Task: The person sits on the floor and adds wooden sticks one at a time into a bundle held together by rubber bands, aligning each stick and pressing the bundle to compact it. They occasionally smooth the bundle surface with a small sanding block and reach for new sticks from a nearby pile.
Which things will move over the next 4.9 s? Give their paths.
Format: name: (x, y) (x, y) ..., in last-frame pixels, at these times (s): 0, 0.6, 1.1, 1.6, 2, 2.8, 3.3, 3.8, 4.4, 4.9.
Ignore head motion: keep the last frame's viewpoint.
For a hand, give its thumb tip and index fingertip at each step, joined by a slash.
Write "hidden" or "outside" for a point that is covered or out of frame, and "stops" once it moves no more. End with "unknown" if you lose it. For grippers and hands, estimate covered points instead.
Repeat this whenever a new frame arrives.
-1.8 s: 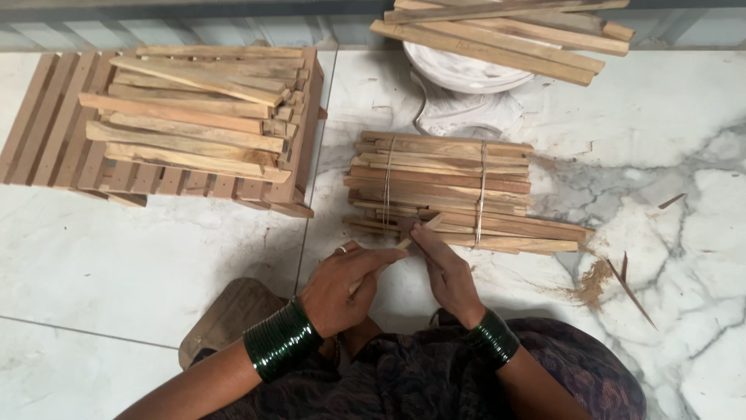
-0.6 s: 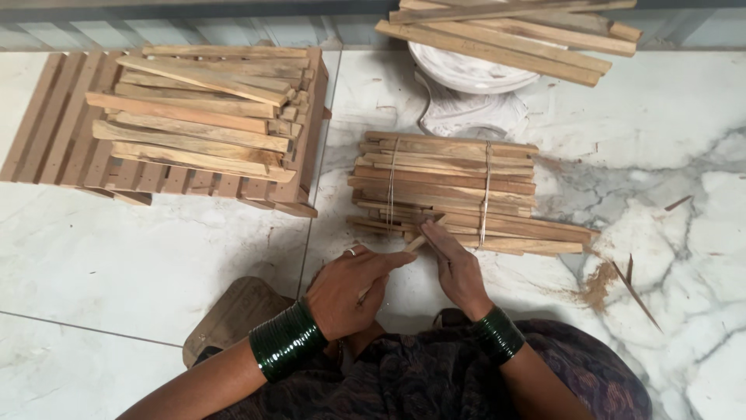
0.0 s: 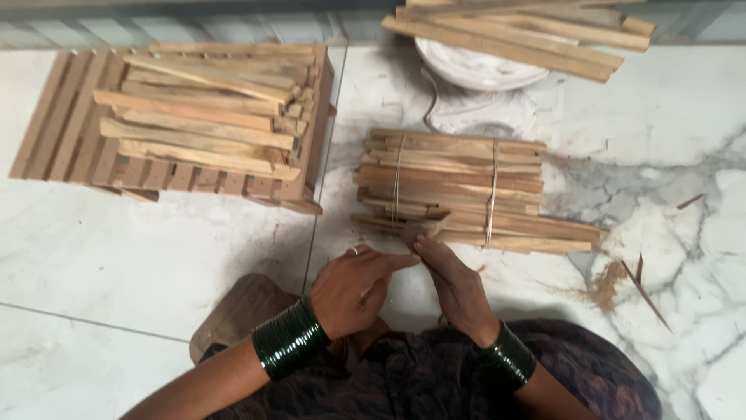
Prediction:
small piece of sandpaper: (411, 233) (429, 219) (417, 227) (418, 227) (430, 221) (434, 220) (438, 212) stops
left hand: (380, 280)/(414, 254) (380, 279)/(412, 254) (377, 280)/(411, 262) (377, 278)/(411, 257) (377, 280)/(411, 262) (372, 291)/(409, 276) (376, 289)/(410, 277) (377, 290)/(411, 280) (381, 297)/(410, 291) (382, 297)/(410, 292)
right hand: (435, 262)/(422, 240) (441, 253)/(428, 227) (436, 257)/(425, 233) (436, 255)/(425, 232) (443, 250)/(429, 226) (451, 249)/(436, 223) stops

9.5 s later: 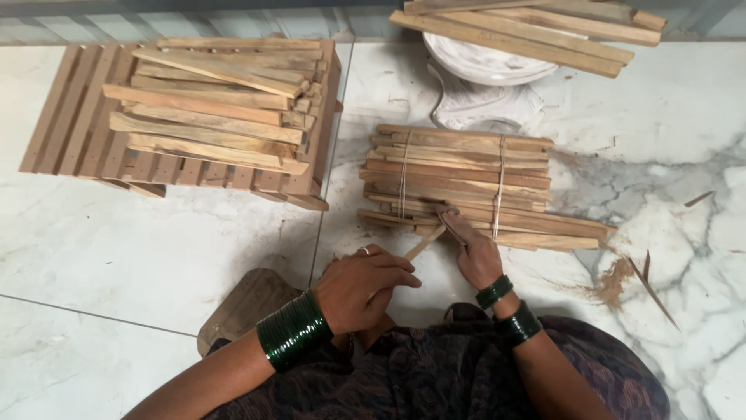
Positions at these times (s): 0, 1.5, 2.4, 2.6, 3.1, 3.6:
thin wooden stick: (411, 254) (411, 254) (415, 260) (418, 256) (424, 265) (423, 269)
left hand: (384, 289)/(411, 284) (383, 290)/(411, 287) (399, 295)/(419, 262) (408, 290)/(421, 280) (418, 302)/(418, 280) (412, 303)/(417, 284)
right hand: (460, 241)/(441, 216) (456, 240)/(439, 217) (452, 243)/(446, 215) (458, 241)/(447, 211) (467, 237)/(453, 208) (451, 239)/(439, 216)

